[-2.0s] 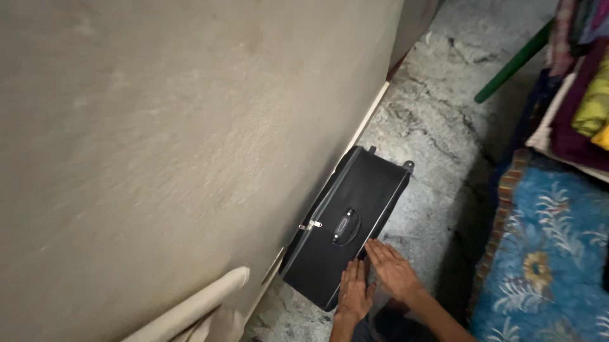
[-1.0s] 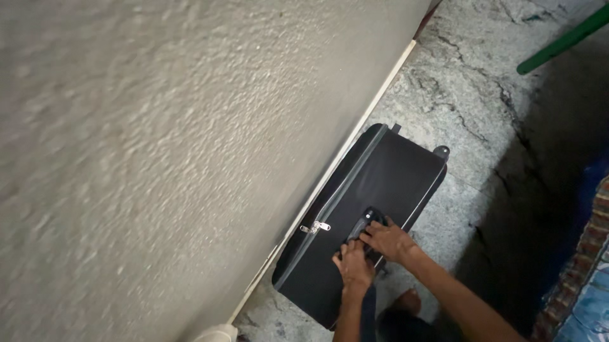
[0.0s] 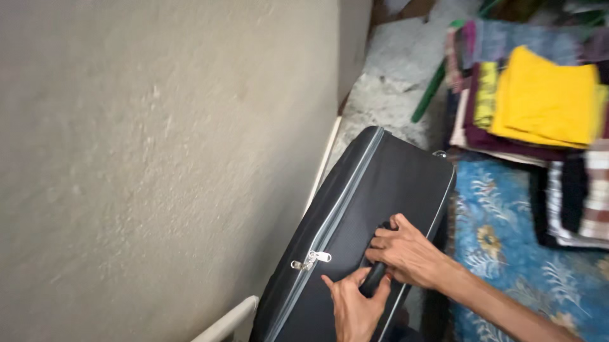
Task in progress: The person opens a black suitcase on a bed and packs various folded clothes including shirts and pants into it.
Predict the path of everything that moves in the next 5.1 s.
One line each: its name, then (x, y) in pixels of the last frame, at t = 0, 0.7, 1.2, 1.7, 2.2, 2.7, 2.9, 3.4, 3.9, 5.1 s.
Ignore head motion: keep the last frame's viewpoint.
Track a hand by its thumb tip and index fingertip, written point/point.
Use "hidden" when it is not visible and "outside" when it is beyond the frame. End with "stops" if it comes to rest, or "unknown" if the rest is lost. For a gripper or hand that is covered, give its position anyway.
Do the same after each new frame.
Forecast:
black suitcase: (357, 249) outside outside outside outside outside outside outside outside outside
left hand: (387, 283)/(377, 277) outside outside outside outside outside outside outside outside (547, 322)/(555, 328)
right hand: (390, 272)/(383, 264) (592, 309)/outside outside unknown

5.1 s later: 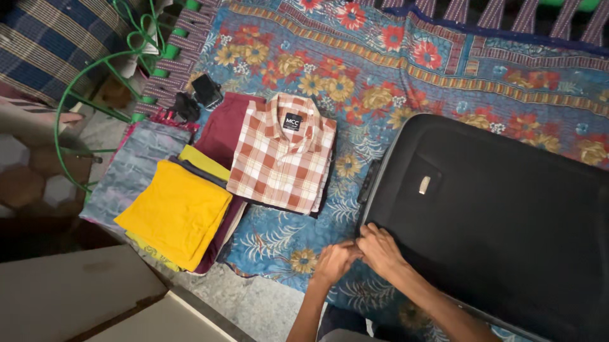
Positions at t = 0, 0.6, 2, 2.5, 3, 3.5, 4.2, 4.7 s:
black suitcase: (500, 228) (489, 219) (498, 222) (488, 210) (488, 200) (484, 213) (507, 232) (525, 233)
left hand: (354, 256)/(360, 251) (357, 258)/(354, 257) (396, 262)/(394, 266) (387, 266)/(379, 267) (387, 245)/(377, 243) (378, 248)/(371, 244) (393, 287)/(395, 283) (423, 280)/(419, 288)
right hand: (364, 257)/(361, 246) (365, 259)/(363, 255) (362, 256)/(361, 256) (373, 169)/(374, 166) (393, 123)/(397, 122) (440, 116)/(446, 114) (451, 295)/(459, 298) (447, 302)/(455, 302)

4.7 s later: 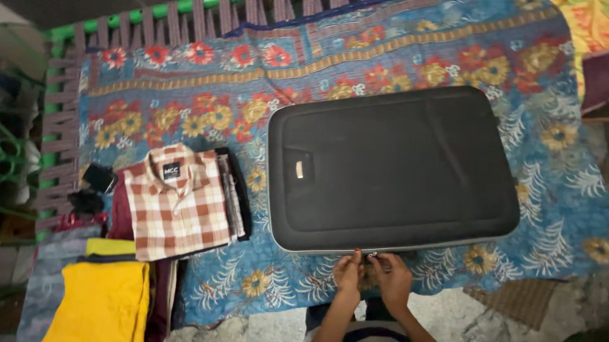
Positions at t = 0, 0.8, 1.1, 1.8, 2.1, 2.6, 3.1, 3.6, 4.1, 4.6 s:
black suitcase: (390, 171) (387, 172) (382, 172) (371, 173) (373, 178) (372, 188) (357, 186) (380, 135) (380, 130) (365, 134)
left hand: (359, 248)/(360, 257) (352, 248)/(344, 250) (368, 249)/(361, 245) (361, 246)/(353, 240) (362, 236)/(354, 233) (361, 224)/(356, 226) (328, 200)/(327, 206) (387, 84)/(349, 63) (373, 187)/(349, 173) (348, 212)/(325, 201)
right hand: (372, 259)/(379, 255) (426, 251)/(425, 246) (411, 255)/(412, 252) (520, 225)/(518, 221) (524, 190)/(522, 185) (502, 102)/(497, 102) (463, 100)/(458, 90) (471, 62)/(466, 59) (454, 50)/(456, 37) unknown

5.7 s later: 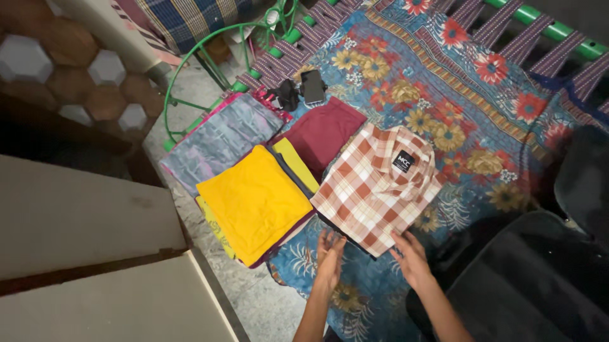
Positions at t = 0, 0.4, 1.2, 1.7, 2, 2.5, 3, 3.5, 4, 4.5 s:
brown and white plaid shirt: (378, 188) (379, 188) (471, 235) outside (528, 337) (512, 302) (533, 301) stops
grey and white floral shirt: hidden hidden (372, 205) (372, 205) (372, 205) (372, 205) (372, 205) (372, 205) (373, 208) (409, 253)
left hand: (343, 241)/(326, 228) (346, 223)/(333, 223) (434, 265)/(423, 244) outside/(476, 332) (463, 340)/(464, 325) (440, 320)/(435, 310) (464, 319)/(465, 306) (348, 250)/(328, 240) (350, 231)/(339, 227) (391, 258)/(382, 245)
right hand: (396, 236)/(397, 228) (386, 224)/(396, 220) (521, 241)/(489, 228) outside outside/(554, 328) (527, 320)/(538, 303) (523, 302)/(558, 295) (405, 272)/(420, 251) (389, 272)/(407, 253) (456, 257)/(422, 239)

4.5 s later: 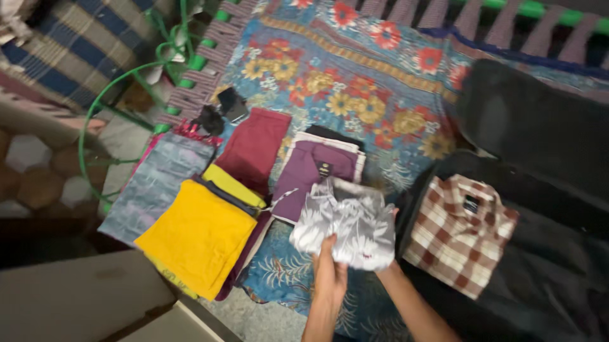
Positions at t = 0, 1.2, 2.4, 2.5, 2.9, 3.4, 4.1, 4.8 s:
grey and white floral shirt: (344, 226) (465, 236) (450, 265) stops
purple shirt: (312, 173) (312, 173) (312, 173) (312, 173) (317, 186) (328, 183) (501, 244) (465, 215)
left hand: (333, 237)/(327, 228) (445, 272)/(426, 258) (366, 244)/(371, 239) (337, 235)/(333, 229) (317, 220)/(304, 223) (327, 196)/(318, 193) (476, 268)/(457, 243) (433, 269)/(426, 246)
right hand: (392, 211)/(363, 206) (517, 223)/(494, 217) (412, 224)/(436, 206) (390, 227)/(409, 207) (367, 236)/(377, 212) (383, 229)/(391, 211) (540, 238)/(557, 216) (469, 232)/(493, 213)

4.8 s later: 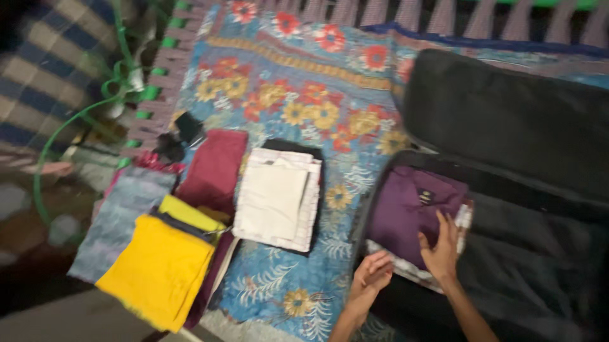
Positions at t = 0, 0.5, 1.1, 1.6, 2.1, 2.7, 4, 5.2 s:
folded white checked shirt with cream cloth: (278, 199) (278, 199) (278, 199) (278, 201) (274, 197) (283, 218) (525, 248) (532, 259)
left hand: (386, 276)/(380, 253) (303, 249)/(294, 238) (290, 239)/(276, 240) (274, 236)/(260, 240) (276, 217)/(262, 223) (281, 229)/(271, 217) (470, 239)/(458, 211) (381, 268)/(380, 251)
right hand: (421, 233)/(439, 211) (329, 241)/(330, 221) (297, 247)/(294, 224) (306, 247)/(316, 216) (312, 243)/(332, 222) (352, 206)/(330, 204) (556, 268)/(580, 258) (414, 261)/(429, 234)

